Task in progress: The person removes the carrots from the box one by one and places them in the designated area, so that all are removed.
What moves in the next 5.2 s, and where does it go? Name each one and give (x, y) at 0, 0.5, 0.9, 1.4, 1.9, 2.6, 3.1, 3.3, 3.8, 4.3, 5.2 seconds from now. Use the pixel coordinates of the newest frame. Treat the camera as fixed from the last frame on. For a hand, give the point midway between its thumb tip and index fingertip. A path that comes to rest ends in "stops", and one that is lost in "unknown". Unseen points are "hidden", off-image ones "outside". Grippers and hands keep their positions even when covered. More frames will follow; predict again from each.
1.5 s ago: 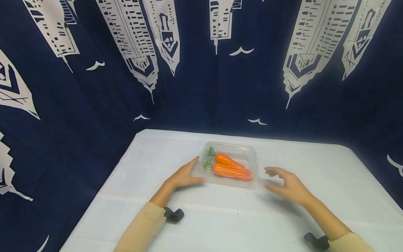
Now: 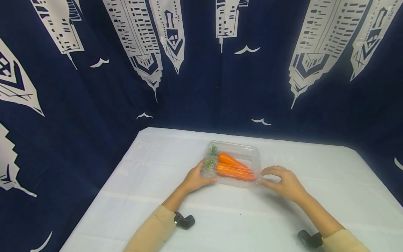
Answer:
clear plastic box lid: (232, 160) (233, 157) (233, 151) (235, 145) (236, 137) (236, 128) (236, 124) stops
right hand: (265, 178) (268, 171) (269, 163) (271, 153) (272, 137) (269, 122) (266, 122) (264, 126) (264, 129) (262, 134) (238, 154)

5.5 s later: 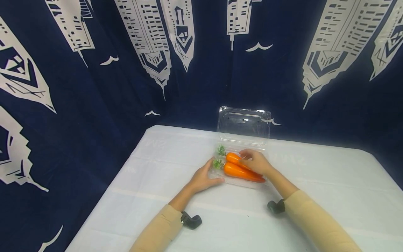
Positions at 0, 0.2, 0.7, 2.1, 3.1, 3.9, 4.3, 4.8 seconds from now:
orange carrot with green top: (240, 162) (240, 162) (240, 162) (249, 152) (269, 156) (285, 161) (289, 164) (290, 168)
right hand: (244, 157) (243, 158) (242, 160) (250, 149) (273, 149) (289, 155) (295, 158) (296, 164)

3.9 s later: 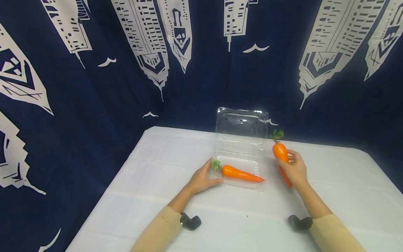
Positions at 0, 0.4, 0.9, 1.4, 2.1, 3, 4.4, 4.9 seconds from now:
orange carrot with green top: (283, 160) (287, 163) (288, 168) (288, 171) stops
right hand: (287, 155) (293, 158) (293, 163) (293, 166) (293, 168) (273, 155) (237, 169) (236, 171)

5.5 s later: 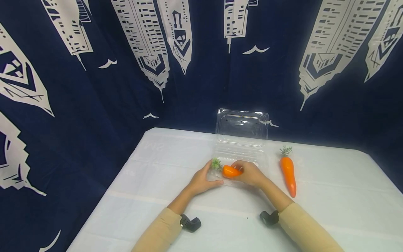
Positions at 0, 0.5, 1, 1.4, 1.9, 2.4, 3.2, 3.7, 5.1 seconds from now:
orange carrot with green top: (239, 175) (238, 170) (240, 161) (243, 157) (255, 157) (267, 160) (289, 167) (303, 170) (322, 177)
right hand: (236, 173) (236, 168) (240, 158) (244, 153) (256, 150) (268, 152) (291, 158) (306, 163) (327, 170)

